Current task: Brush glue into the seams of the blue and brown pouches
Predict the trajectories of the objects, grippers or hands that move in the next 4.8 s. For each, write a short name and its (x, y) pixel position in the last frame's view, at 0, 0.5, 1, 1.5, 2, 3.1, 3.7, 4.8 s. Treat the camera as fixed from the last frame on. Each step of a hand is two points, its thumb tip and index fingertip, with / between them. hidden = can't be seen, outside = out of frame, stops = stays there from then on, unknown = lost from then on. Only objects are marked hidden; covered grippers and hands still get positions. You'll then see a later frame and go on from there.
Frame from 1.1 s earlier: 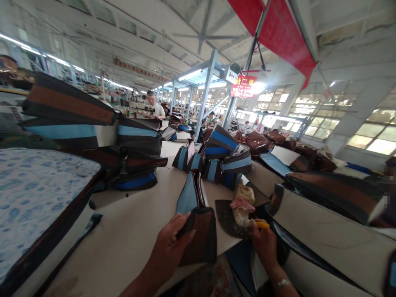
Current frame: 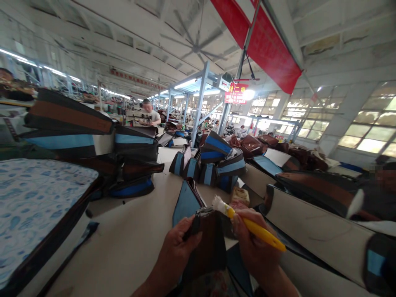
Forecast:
yellow-handled glue brush: (247, 223) (234, 237) (234, 239) (251, 237) (255, 223) (234, 220) (198, 204) (258, 212)
pouch with light blue panel: (198, 224) (195, 225) (195, 226) (194, 227) (195, 226) (179, 237) (190, 258) (176, 232)
left hand: (201, 233)/(205, 219) (204, 234)/(208, 220) (200, 234)/(206, 224) (206, 244)/(210, 235) (192, 239)/(197, 231) (163, 231)/(164, 216) (172, 239)/(172, 222) (167, 191)/(166, 188)
right hand: (236, 218)/(235, 214) (225, 230)/(222, 228) (227, 233)/(224, 233) (234, 231)/(232, 236) (238, 220)/(237, 220) (223, 218)/(223, 217) (195, 198)/(195, 205) (260, 206)/(261, 212)

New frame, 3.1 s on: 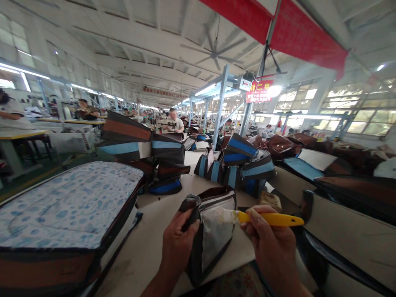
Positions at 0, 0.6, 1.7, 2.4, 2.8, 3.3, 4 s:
yellow-handled glue brush: (265, 219) (228, 200) (292, 216) (247, 242) (245, 215) (242, 224) (270, 273)
pouch with light blue panel: (209, 231) (222, 251) (206, 227) (199, 236) (204, 238) (206, 239) (208, 244)
left hand: (197, 221)/(197, 209) (206, 228)/(204, 215) (196, 188)/(195, 185) (214, 277)/(206, 249) (217, 246)/(218, 257) (218, 248)/(214, 264) (221, 248)/(216, 263)
right hand: (253, 214)/(253, 215) (225, 194)/(225, 201) (295, 210)/(296, 216) (250, 228)/(250, 237) (240, 201)/(244, 209) (233, 225)/(236, 232) (256, 273)/(255, 277)

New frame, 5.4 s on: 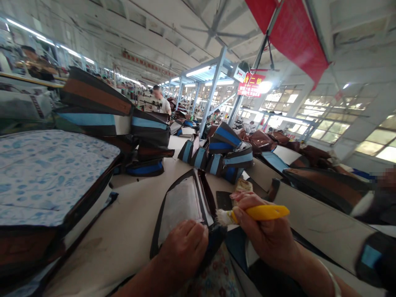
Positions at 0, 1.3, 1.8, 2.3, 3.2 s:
yellow-handled glue brush: (254, 214) (241, 247) (252, 199) (250, 201) (244, 196)
pouch with light blue panel: (187, 214) (185, 214) (181, 202) (179, 202) (189, 206)
left hand: (205, 238)/(209, 236) (201, 240)/(205, 236) (160, 207)/(155, 205) (179, 232)/(163, 219) (183, 198)/(183, 189)
right hand: (234, 210)/(235, 214) (229, 244)/(231, 252) (245, 195)/(246, 198) (243, 198)/(244, 199) (238, 196)/(236, 190)

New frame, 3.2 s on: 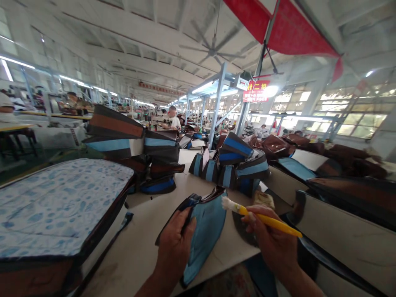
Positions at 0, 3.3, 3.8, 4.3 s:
pouch with light blue panel: (199, 231) (265, 149) stops
pouch with blue-and-white patterned panel: (62, 214) (62, 214) (42, 234) (109, 167)
left hand: (193, 220)/(193, 209) (254, 168)/(249, 172) outside/(49, 260) (98, 144)/(84, 147)

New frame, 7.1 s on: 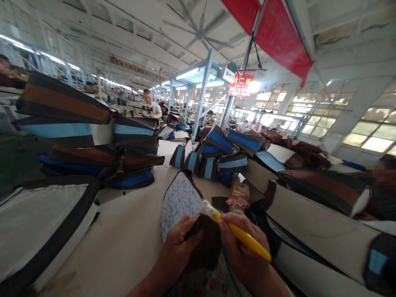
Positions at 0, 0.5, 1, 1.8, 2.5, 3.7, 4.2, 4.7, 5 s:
yellow-handled glue brush: (235, 230) (234, 232) (264, 242) (265, 236) (250, 251) (234, 230) (220, 209) (206, 223) (288, 222)
pouch with blue-and-white patterned panel: (189, 219) (189, 219) (189, 220) (187, 224) (187, 227) (165, 234) (175, 256) (175, 260) (177, 228)
left hand: (202, 230)/(208, 221) (202, 231)/(206, 221) (200, 233)/(203, 220) (201, 241)/(208, 230) (204, 246)/(210, 235) (159, 234)/(165, 222) (163, 236)/(171, 224) (158, 234)/(166, 223) (153, 193)/(155, 192)
right hand: (228, 223)/(224, 220) (228, 226)/(224, 226) (248, 233)/(246, 228) (247, 227)/(244, 228) (237, 243)/(232, 247) (226, 225)/(225, 224) (200, 206)/(198, 208) (197, 216)/(192, 216) (272, 211)/(271, 208)

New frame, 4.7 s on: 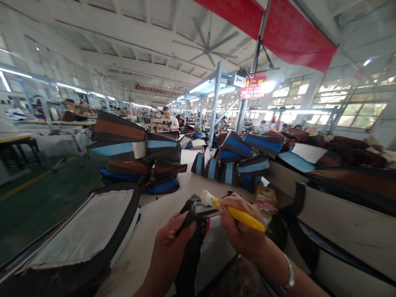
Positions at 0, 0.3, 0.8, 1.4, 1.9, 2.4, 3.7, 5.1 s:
yellow-handled glue brush: (234, 212) (309, 212) (290, 229) (255, 226) (242, 224) (268, 214) (236, 217) (272, 209)
pouch with blue-and-white patterned panel: (210, 243) (207, 223) (197, 233) (201, 227) (202, 228) (203, 228) (204, 226) (201, 217)
left hand: (194, 222)/(199, 215) (185, 192)/(186, 192) (182, 242)/(181, 226) (212, 240)/(216, 236) (212, 239)/(215, 237) (210, 236)/(213, 230) (225, 249)/(227, 246) (195, 240)/(181, 231)
right hand: (225, 207)/(222, 206) (293, 202)/(293, 201) (282, 225)/(282, 222) (248, 217)/(252, 226) (236, 217)/(241, 224) (249, 208)/(254, 216) (231, 213)/(239, 223) (266, 208)/(270, 209)

